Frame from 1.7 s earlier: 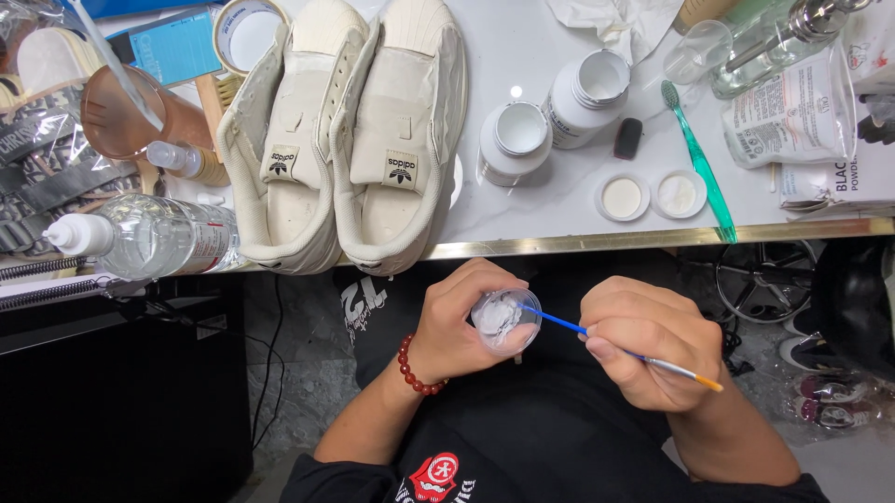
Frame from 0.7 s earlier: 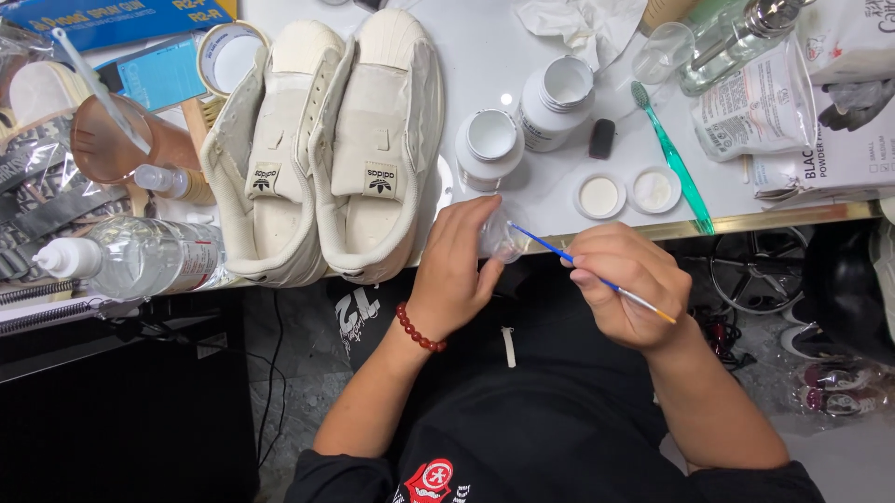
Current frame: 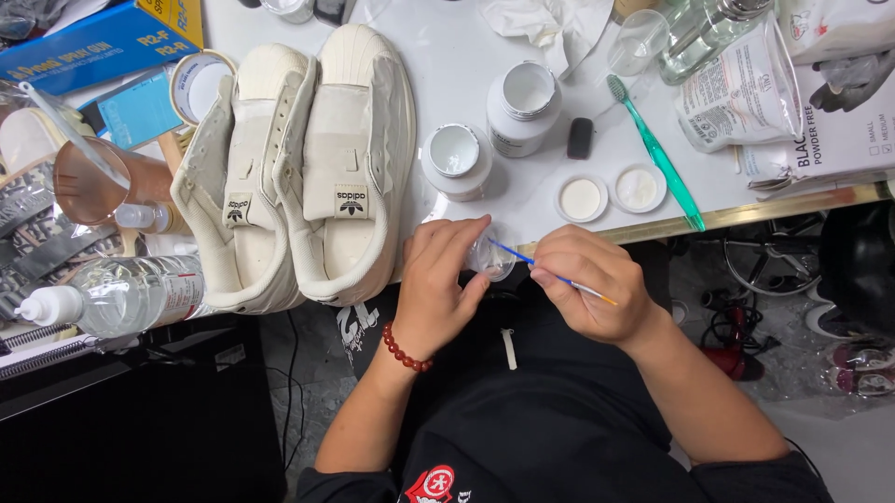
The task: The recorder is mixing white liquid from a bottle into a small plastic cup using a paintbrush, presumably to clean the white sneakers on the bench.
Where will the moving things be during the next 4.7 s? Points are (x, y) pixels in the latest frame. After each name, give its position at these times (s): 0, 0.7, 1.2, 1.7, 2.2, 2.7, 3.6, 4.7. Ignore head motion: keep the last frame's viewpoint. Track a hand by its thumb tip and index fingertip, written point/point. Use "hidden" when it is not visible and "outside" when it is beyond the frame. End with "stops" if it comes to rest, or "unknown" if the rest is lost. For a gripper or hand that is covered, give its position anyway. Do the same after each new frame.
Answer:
small clear plastic cup: (491, 256) (481, 299) (477, 324) (481, 333) (483, 335) (486, 333) (482, 323) (469, 322)
blue-handled paintbrush: (555, 272) (589, 347) (588, 369) (589, 386) (589, 388) (593, 380) (581, 382) (588, 362)
left hand: (488, 275)/(485, 218) (497, 311)/(474, 255) (493, 334)/(468, 279) (494, 342)/(473, 288) (498, 346)/(478, 291) (493, 345)/(479, 290) (501, 337)/(472, 286) (485, 317)/(451, 297)
right hand: (533, 268)/(537, 262) (556, 330)/(565, 323) (557, 356)/(566, 343) (551, 376)/(562, 359) (545, 375)/(557, 361) (549, 364)/(559, 358) (540, 369)/(552, 362) (569, 345)/(571, 344)

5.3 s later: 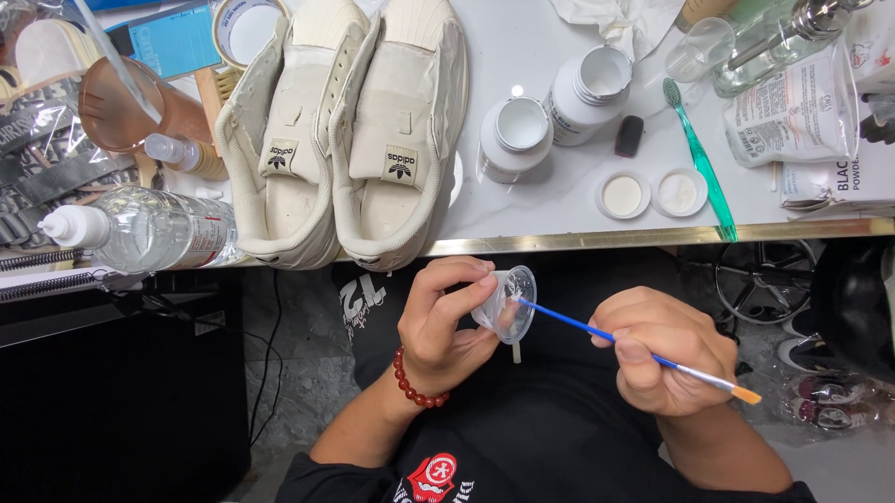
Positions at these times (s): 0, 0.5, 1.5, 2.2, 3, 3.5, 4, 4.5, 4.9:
small clear plastic cup: (506, 303) (507, 308) (505, 306) (507, 311) (507, 319) (508, 332) (507, 349) (497, 334) (489, 335)
blue-handled paintbrush: (636, 349) (637, 338) (619, 344) (629, 359) (631, 361) (657, 364) (656, 345) (646, 332) (630, 338)
left hand: (520, 299)/(492, 278) (525, 302)/(487, 279) (527, 309)/(487, 277) (533, 326)/(491, 274) (531, 344)/(495, 278) (515, 375)/(515, 284) (497, 390)/(534, 307) (481, 378)/(530, 303) (469, 379)/(525, 303)
right hand: (621, 329)/(622, 328) (623, 330)/(622, 318) (579, 321)/(589, 320) (590, 337)/(599, 331) (591, 340)/(605, 331) (609, 348)/(619, 336) (610, 332)/(613, 329) (618, 314)/(617, 309) (609, 319)/(604, 320)

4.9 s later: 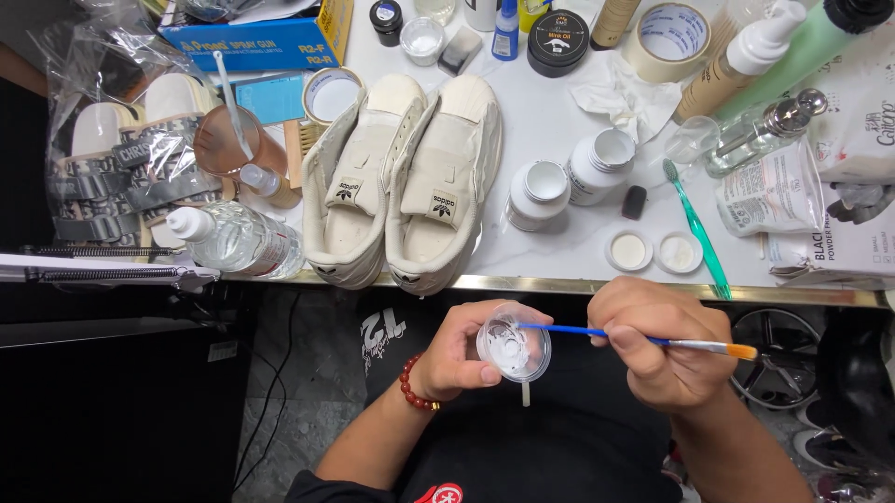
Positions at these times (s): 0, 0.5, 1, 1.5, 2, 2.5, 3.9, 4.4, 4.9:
small clear plastic cup: (513, 345) (505, 343) (498, 342) (499, 331) (503, 325) (505, 326) (496, 340) stops
blue-handled paintbrush: (636, 338) (630, 341) (622, 366) (609, 364) (608, 360) (611, 371) (599, 386) (616, 373) (613, 374)
left hand: (495, 377)/(544, 323) (483, 371)/(537, 322) (486, 380)/(524, 307) (487, 359)/(515, 291) (506, 356)/(514, 286) (506, 355)/(515, 285) (517, 350)/(514, 305) (525, 336)/(514, 300) (530, 341)/(519, 303)
right hand: (619, 322)/(614, 324) (610, 329)/(605, 327) (593, 348)/(594, 346) (575, 341)/(580, 336) (580, 342)/(585, 338) (586, 347)/(590, 343) (558, 365)/(568, 360) (590, 351)/(593, 346) (587, 357)/(593, 350)

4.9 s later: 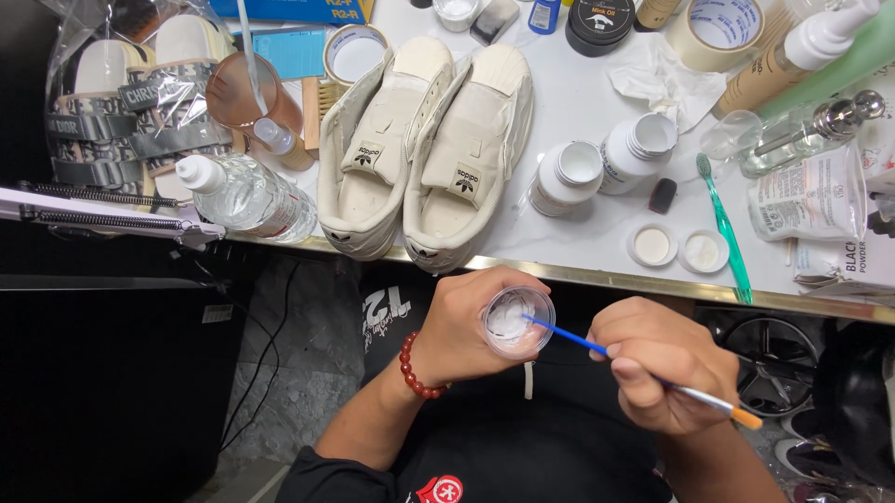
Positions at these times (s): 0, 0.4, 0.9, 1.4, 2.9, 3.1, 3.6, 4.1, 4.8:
blue-handled paintbrush: (642, 369) (630, 388) (626, 386) (605, 412) (630, 370) (629, 376) (623, 366) (621, 373) (625, 378)
left hand: (548, 330)/(541, 290) (549, 325)/(543, 289) (541, 324)/(543, 289) (537, 315)/(536, 284) (537, 322)/(532, 283) (539, 325)/(534, 284) (542, 336)/(534, 286) stops
right hand: (615, 350)/(622, 343) (596, 365)/(604, 359) (590, 365)/(597, 359) (571, 390)/(583, 381) (599, 346)/(608, 341) (600, 347)/(607, 344) (593, 344)/(601, 338) (591, 349)/(602, 341) (593, 361)/(607, 350)

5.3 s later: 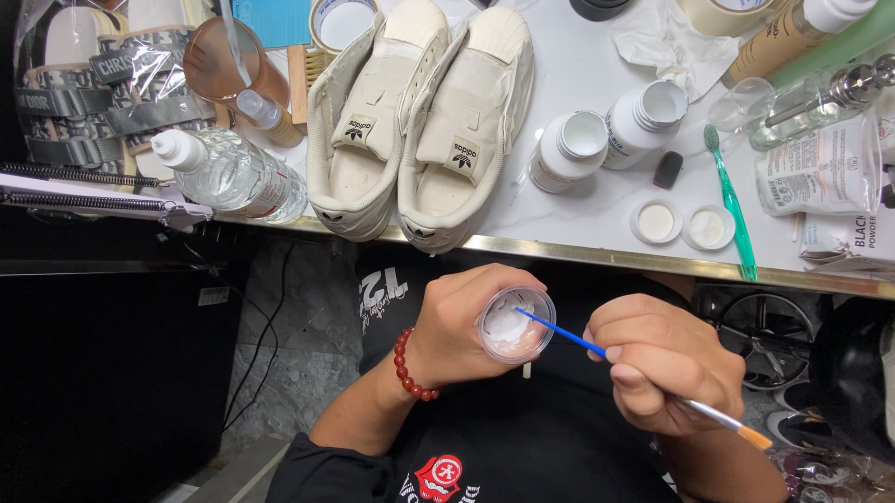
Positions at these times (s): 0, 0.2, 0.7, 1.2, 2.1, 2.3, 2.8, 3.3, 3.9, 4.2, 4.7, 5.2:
small clear plastic cup: (516, 324) (516, 326) (516, 331) (517, 337) (517, 322) (515, 316) (511, 310) (509, 311) (500, 306) (472, 312) (371, 360) (381, 379)
blue-handled paintbrush: (642, 376) (636, 391) (623, 392) (621, 396) (642, 372) (630, 370) (637, 364) (638, 362) (600, 355) (579, 341) (473, 364) (467, 396)
left hand: (549, 327)/(538, 288) (551, 333)/(539, 290) (550, 332)/(541, 294) (550, 337)/(544, 300) (539, 320)/(541, 284) (538, 316)/(537, 279) (540, 318)/(534, 276) (541, 324)/(533, 279) (525, 315)/(510, 270) (502, 321)/(467, 251) (408, 337)/(251, 332) (417, 360)/(342, 356)
right hand: (613, 346)/(621, 340) (598, 369)/(613, 358) (592, 375)/(600, 364) (584, 379)/(595, 371) (607, 344)/(616, 345) (595, 345)/(605, 343) (608, 338)/(611, 336) (612, 340)/(615, 335) (584, 344)/(584, 340) (560, 329)/(557, 328) (457, 361)/(448, 361) (445, 392)/(443, 390)

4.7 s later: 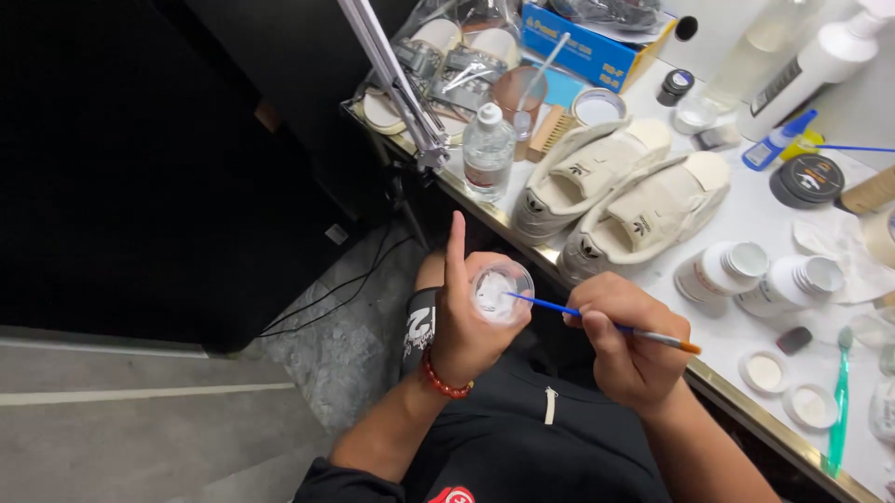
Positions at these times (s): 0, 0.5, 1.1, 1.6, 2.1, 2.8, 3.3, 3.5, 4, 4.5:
small clear plastic cup: (501, 293) (486, 319) (506, 326) (509, 328) (516, 332) (526, 325) (529, 319) (532, 322) (536, 329) (539, 332)
blue-handled paintbrush: (604, 321) (574, 350) (610, 299) (625, 307) (620, 308) (632, 345) (628, 357) (639, 346) (645, 337) (642, 338)
left hand: (529, 301)/(451, 216) (518, 325)/(476, 281) (529, 352)/(514, 298) (526, 354)/(519, 303) (536, 360)/(525, 305) (550, 324)/(536, 286) (556, 321)/(546, 286) (559, 332)/(551, 293) (561, 343)/(552, 304) (562, 337)/(557, 306)
right hand: (593, 311)/(584, 309) (557, 338)/(556, 336) (597, 291)/(592, 291) (610, 299)/(601, 294) (598, 293)/(597, 293) (603, 324)/(609, 322) (600, 337)/(601, 334) (619, 327)/(620, 326) (624, 322)/(622, 322) (613, 318)/(617, 317)

